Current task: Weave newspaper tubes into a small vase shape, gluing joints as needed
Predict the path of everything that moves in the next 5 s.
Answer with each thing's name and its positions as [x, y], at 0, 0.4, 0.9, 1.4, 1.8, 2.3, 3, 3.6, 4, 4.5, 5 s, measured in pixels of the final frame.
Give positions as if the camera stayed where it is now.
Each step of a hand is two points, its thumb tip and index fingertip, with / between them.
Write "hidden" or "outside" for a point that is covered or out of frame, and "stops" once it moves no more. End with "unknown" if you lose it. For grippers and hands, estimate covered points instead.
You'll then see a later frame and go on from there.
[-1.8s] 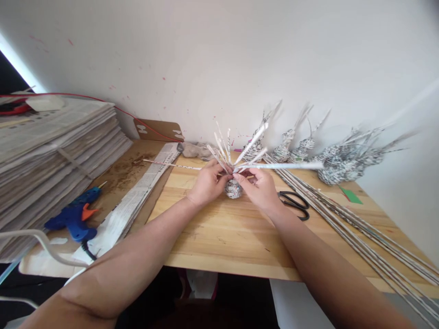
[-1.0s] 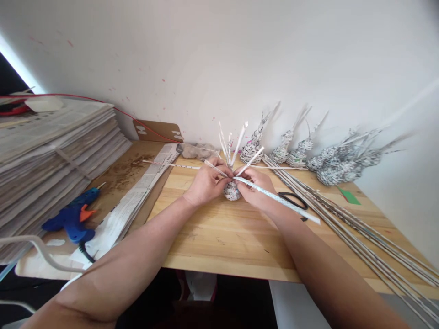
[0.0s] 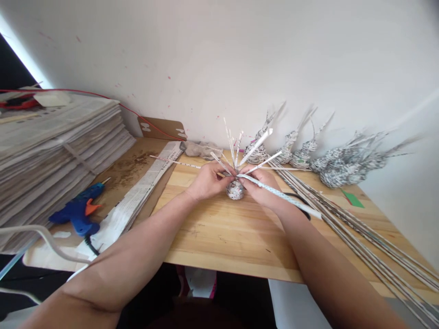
woven newspaper vase with long spokes: [235, 188] [235, 189] [235, 188] [235, 186] [183, 185] hidden hidden hidden hidden hidden hidden
blue hot glue gun: [78, 210] [78, 210] [78, 210] [78, 210] [78, 210] [78, 210] [85, 205] hidden hidden hidden hidden
left hand: [233, 178]/[236, 176] [230, 179]/[235, 176] [232, 178]/[236, 176] [236, 174]/[238, 173] [152, 162]/[150, 162] unknown
right hand: [240, 178]/[239, 178] [240, 179]/[236, 179] [241, 178]/[238, 178] [239, 178]/[240, 173] [204, 187]/[207, 184] [56, 232]/[75, 232] [76, 215]/[87, 196] unknown

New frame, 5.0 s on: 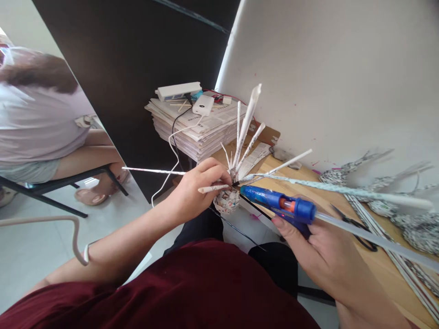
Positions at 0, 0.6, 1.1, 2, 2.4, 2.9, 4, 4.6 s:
woven newspaper vase with long spokes: [227, 199] [223, 190] [192, 169] [203, 143] [268, 211] [278, 226] [267, 224] [265, 220]
blue hot glue gun: [280, 205] [284, 208] [253, 163] hidden hidden [232, 158] stops
left hand: [223, 181]/[230, 187] [216, 177]/[222, 181] [184, 152]/[184, 155] [188, 111]/[180, 107] [262, 186]/[268, 189] [276, 209]/[280, 208] [268, 206]/[273, 206] [269, 202]/[276, 205]
right hand: [277, 217]/[278, 218] [280, 216]/[278, 211] [249, 168]/[254, 158] [245, 148]/[238, 147] [286, 199]/[279, 195] [294, 210]/[287, 207] [280, 214]/[278, 210] [277, 216]/[276, 209]

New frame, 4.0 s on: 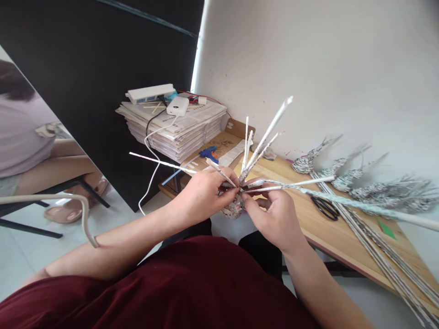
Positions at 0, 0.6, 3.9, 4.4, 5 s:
woven newspaper vase with long spokes: [233, 204] [232, 201] [276, 200] [287, 197] [274, 202]
left hand: [234, 189]/[238, 188] [234, 185]/[240, 187] [229, 308]/[241, 310] [250, 216]/[257, 198] [264, 208]/[262, 209]
right hand: [242, 194]/[242, 191] [241, 196]/[242, 191] [281, 208]/[281, 195] [297, 198]/[292, 193] [281, 203]/[273, 198]

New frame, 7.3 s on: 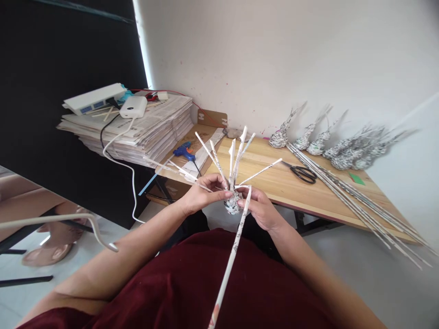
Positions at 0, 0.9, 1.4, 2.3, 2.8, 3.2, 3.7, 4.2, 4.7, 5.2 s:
woven newspaper vase with long spokes: [233, 201] [231, 199] [229, 206] [228, 230] [227, 229] [227, 229] [227, 229] [228, 232] stops
left hand: [231, 194]/[226, 190] [231, 186]/[224, 187] [235, 196]/[226, 195] [226, 232]/[231, 218] [225, 222]/[228, 212] [224, 221]/[230, 214] [226, 216]/[225, 213] [225, 216]/[222, 215] [223, 220]/[222, 212] [224, 216]/[224, 209]
right hand: [236, 201]/[233, 191] [233, 198]/[230, 189] [236, 190]/[234, 191] [227, 201]/[226, 204] [229, 211]/[221, 204] [226, 209]/[228, 210] [230, 206]/[226, 208] [222, 223]/[233, 214] [226, 217]/[231, 212] [226, 218]/[229, 207]

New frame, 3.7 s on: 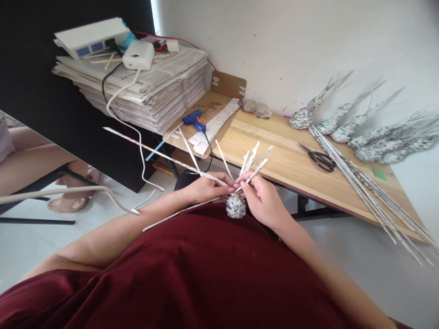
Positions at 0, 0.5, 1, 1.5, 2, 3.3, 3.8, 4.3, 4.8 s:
right hand: [242, 183]/[237, 184] [232, 198]/[243, 191] [236, 192]/[241, 189] [236, 193]/[239, 183] [236, 193]/[239, 183] [237, 192]/[245, 188] [238, 187]/[237, 186] [230, 196]/[228, 196] [232, 197]/[224, 185]

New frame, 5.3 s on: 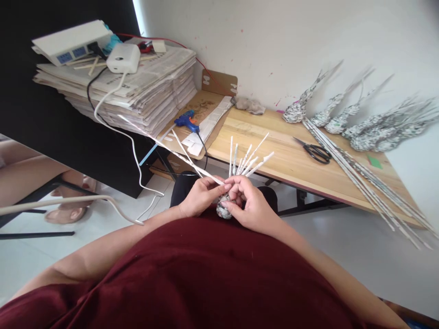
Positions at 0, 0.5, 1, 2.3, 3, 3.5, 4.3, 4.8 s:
left hand: [230, 187]/[230, 187] [228, 187]/[227, 186] [229, 187]/[229, 188] [236, 195]/[232, 192] [237, 202]/[233, 197] [233, 204]/[233, 199] [231, 199]/[232, 191] [231, 200]/[235, 189]
right hand: [225, 203]/[226, 186] [239, 194]/[239, 190] [238, 186]/[241, 188] [241, 192]/[243, 196] [242, 202]/[238, 198] [237, 204]/[238, 204] [238, 201]/[235, 200] [238, 200]/[234, 199]

